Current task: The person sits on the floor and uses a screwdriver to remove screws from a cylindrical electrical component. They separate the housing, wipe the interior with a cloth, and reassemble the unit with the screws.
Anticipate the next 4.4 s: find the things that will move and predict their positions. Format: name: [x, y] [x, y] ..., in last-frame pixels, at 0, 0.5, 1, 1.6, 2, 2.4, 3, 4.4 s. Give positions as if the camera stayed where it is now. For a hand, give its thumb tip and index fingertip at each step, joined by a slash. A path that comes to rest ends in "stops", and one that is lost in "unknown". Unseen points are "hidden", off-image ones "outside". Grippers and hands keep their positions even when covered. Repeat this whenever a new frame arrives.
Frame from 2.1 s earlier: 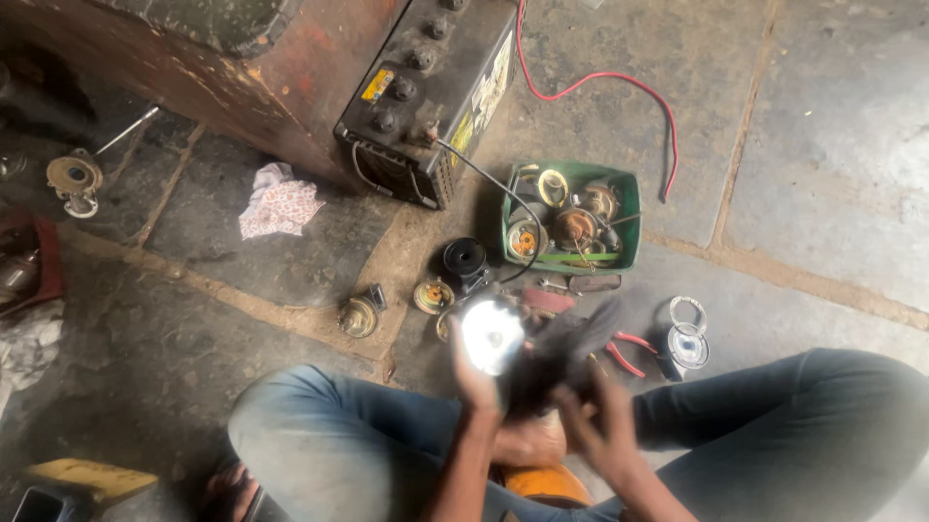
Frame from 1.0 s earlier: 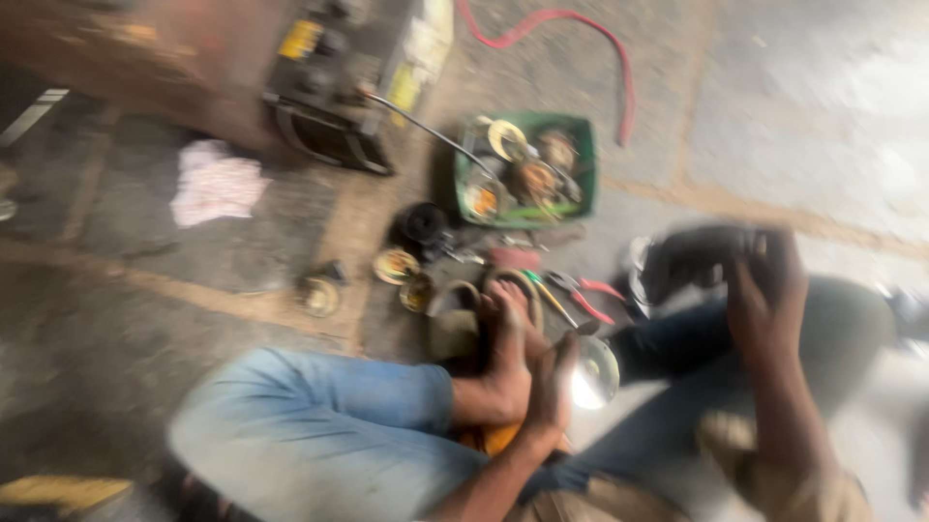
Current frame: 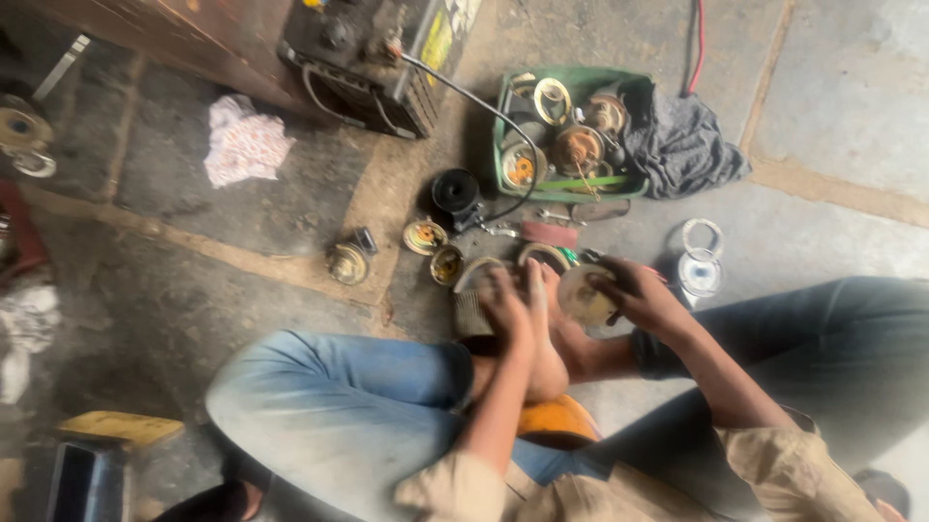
shiny metal diaphragm disc: [588, 294] [602, 257] [625, 231] stops
round metal horn body with yellow coil: [447, 264] [441, 260] [512, 251] [536, 278] [568, 269] [571, 262] hidden hidden
black round horn housing: [698, 274] [698, 274] [698, 274] [698, 274] [699, 282] [644, 240] [571, 244] [564, 267]
thin grey gasket ring: [701, 238] [701, 238] [701, 238] [701, 238] [701, 238] [664, 215] [588, 210] [597, 247]
left hand: [489, 260]/[482, 259] [433, 261]/[423, 273] [486, 255]/[480, 246] [538, 268]/[528, 261] [581, 254]/[562, 240] [583, 242]/[570, 224] [582, 236]/[553, 222] [540, 241]/[559, 235]
right hand: [596, 280]/[599, 264] [616, 247]/[617, 240] [641, 225]/[637, 217] [602, 235]/[626, 213] [665, 272]/[715, 264] [645, 227]/[656, 221] [593, 237]/[586, 234] [573, 252]/[576, 240]

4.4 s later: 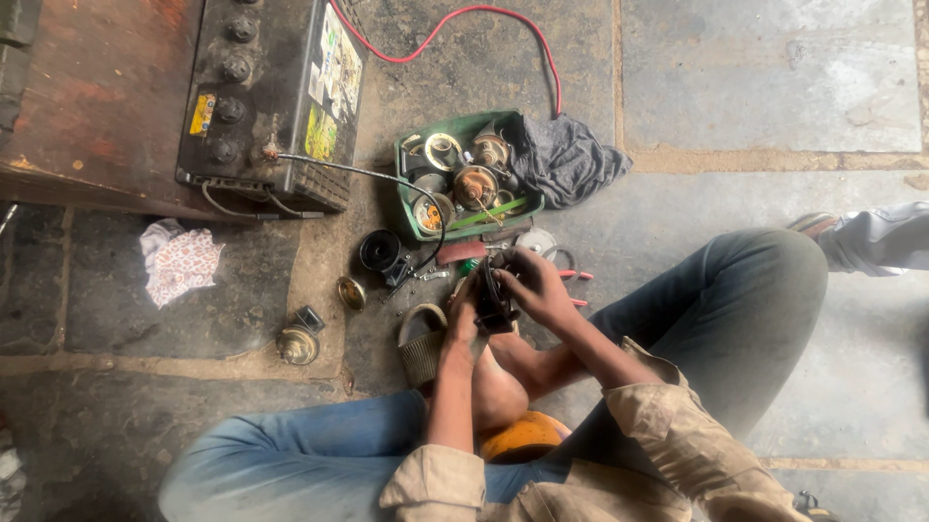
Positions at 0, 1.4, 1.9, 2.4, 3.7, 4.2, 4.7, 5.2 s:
black round horn housing: [493, 291] [422, 290] [422, 291] [392, 295] [371, 299] [396, 300] [427, 303] [440, 304]
green-handled screwdriver: [469, 268] [469, 268] [503, 274] [506, 261] [448, 318] [530, 261] [471, 320] [468, 317]
thin grey gasket ring: [508, 267] [553, 259] stops
left hand: [472, 273]/[490, 263] [388, 289]/[415, 267] [387, 285]/[414, 261] [356, 294]/[381, 262] [337, 305]/[362, 277] [363, 295]/[393, 263] [395, 286]/[425, 267] [410, 283]/[438, 267]
right hand: [497, 275]/[498, 264] [507, 285]/[521, 285] [521, 289]/[525, 289] [508, 266]/[504, 258] [464, 324]/[447, 314] [541, 258]/[532, 251] [507, 334]/[506, 303] [512, 326]/[500, 308]

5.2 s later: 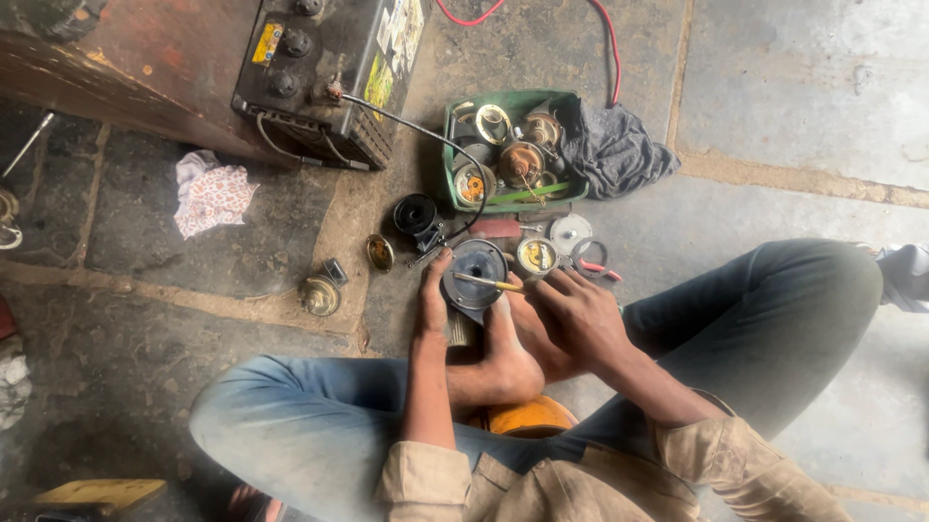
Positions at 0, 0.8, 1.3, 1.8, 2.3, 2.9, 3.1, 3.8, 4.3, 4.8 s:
black round horn housing: [475, 274] [476, 276] [480, 274] [483, 275] [482, 275] [482, 274] [482, 274] [482, 269] [512, 269] [477, 253]
green-handled screwdriver: [515, 287] [516, 297] [519, 292] [520, 296] [518, 301] [521, 294] [521, 294] [532, 287] [565, 262] [530, 288]
left hand: [444, 251]/[470, 239] [447, 255]/[464, 252] [450, 254]/[464, 247] [451, 253]/[472, 249] [452, 256]/[467, 248] [452, 256]/[467, 249] [454, 256]/[465, 249] [457, 258]/[467, 227] [511, 280]/[504, 255] [484, 250]/[469, 234]
right hand: [539, 308]/[531, 288] [522, 315]/[524, 300] [521, 304]/[529, 289] [519, 308]/[525, 295] [518, 313]/[525, 305] [524, 309]/[535, 298] [525, 307]/[534, 296] [528, 308]/[535, 294] [553, 264]/[556, 273] [540, 332]/[547, 298]

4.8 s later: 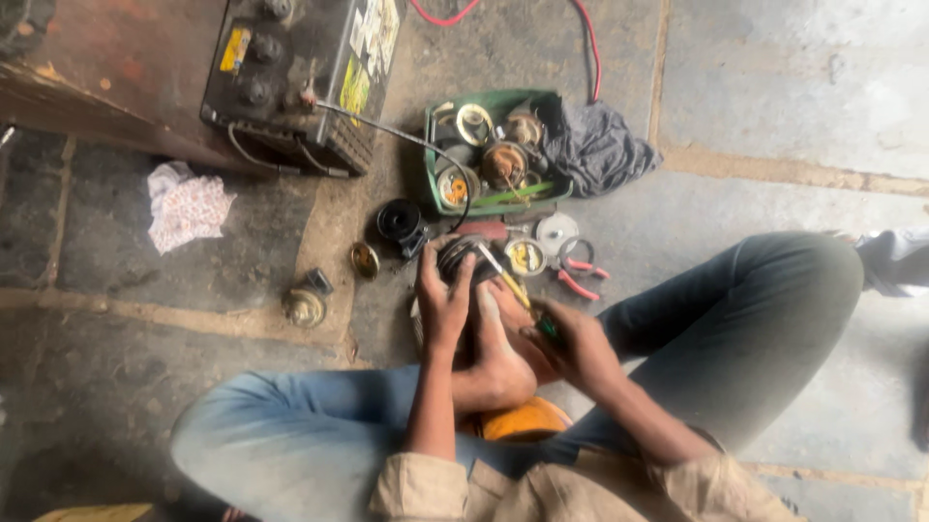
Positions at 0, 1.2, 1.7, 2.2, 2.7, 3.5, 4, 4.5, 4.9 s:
black round horn housing: [464, 262] [456, 265] [455, 262] stops
left hand: [471, 259]/[456, 243] [466, 254]/[440, 247] [464, 259]/[444, 246] [452, 257]/[432, 244] [449, 262]/[428, 247] [453, 262]/[434, 248] [454, 259]/[435, 245] [459, 259]/[440, 247] [463, 256]/[445, 247]
right hand: [532, 339]/[537, 304] [534, 317]/[521, 315] [538, 320]/[530, 308] [522, 331]/[530, 307] [529, 321]/[536, 299] [543, 305]/[542, 293] [534, 300]/[537, 287] [521, 296]/[530, 289] [506, 289]/[520, 281]

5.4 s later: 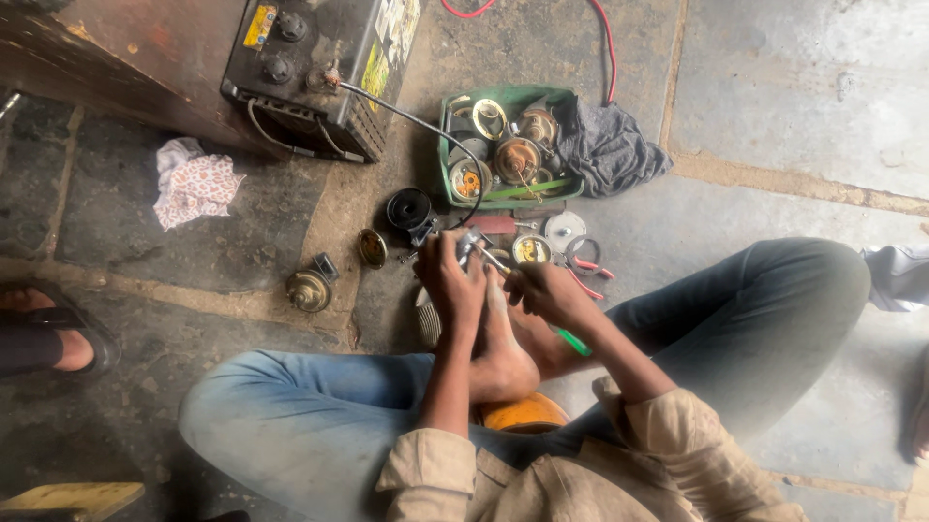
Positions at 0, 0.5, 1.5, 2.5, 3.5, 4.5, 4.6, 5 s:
black round horn housing: [467, 249] [490, 261] [519, 271] [517, 271] [519, 273] [523, 275] [525, 273] [541, 274]
green-handled screwdriver: [537, 303] [541, 319] [574, 344] [572, 343] [580, 343] [578, 351] [585, 348] [602, 312]
left hand: [480, 249]/[466, 238] [504, 257]/[490, 251] [541, 275]/[527, 264] [536, 271]/[519, 262] [535, 277]/[523, 263] [541, 277]/[528, 267] [541, 272]/[525, 256] [551, 281]/[528, 248]
right hand: [512, 279]/[513, 292] [521, 295]/[518, 305] [555, 331]/[563, 327] [555, 311]/[542, 322] [558, 312]/[550, 313] [548, 323]/[560, 318] [550, 315]/[556, 315] [563, 271]/[555, 251]

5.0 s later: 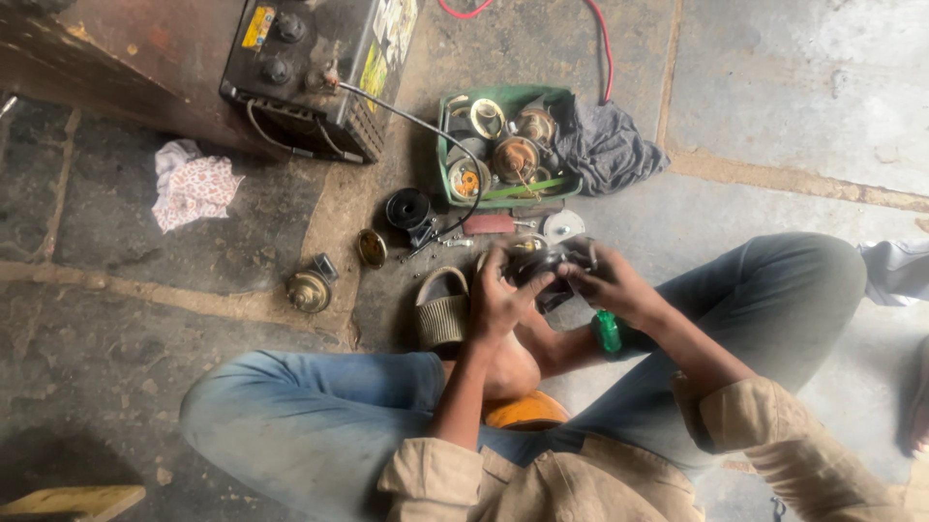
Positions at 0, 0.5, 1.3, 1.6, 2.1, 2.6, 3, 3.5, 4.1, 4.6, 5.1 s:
black round horn housing: [540, 271] [480, 256] [466, 248] [459, 246] stops
green-handled screwdriver: [601, 309] [545, 353] [524, 296] [520, 293] [523, 290] [528, 279] [518, 287] [529, 288] [526, 273] [525, 286] [524, 284]
left hand: [550, 278]/[527, 246] [487, 241]/[453, 233] [484, 237]/[454, 234] [479, 235]/[448, 233] [482, 235]/[448, 234] [478, 238]/[448, 241] [470, 238]/[442, 241] [474, 238]/[447, 240] [469, 245]/[444, 239] [471, 237]/[443, 238] [470, 235]/[441, 237]
right hand: [562, 268]/[553, 249] [526, 360]/[519, 348] [542, 325]/[542, 300] [541, 322]/[542, 306] [550, 309]/[542, 310] [549, 300]/[553, 287] [547, 299]/[536, 303] [565, 285]/[564, 310] [552, 298]/[552, 280] [554, 298]/[546, 297] [549, 306]/[553, 279]

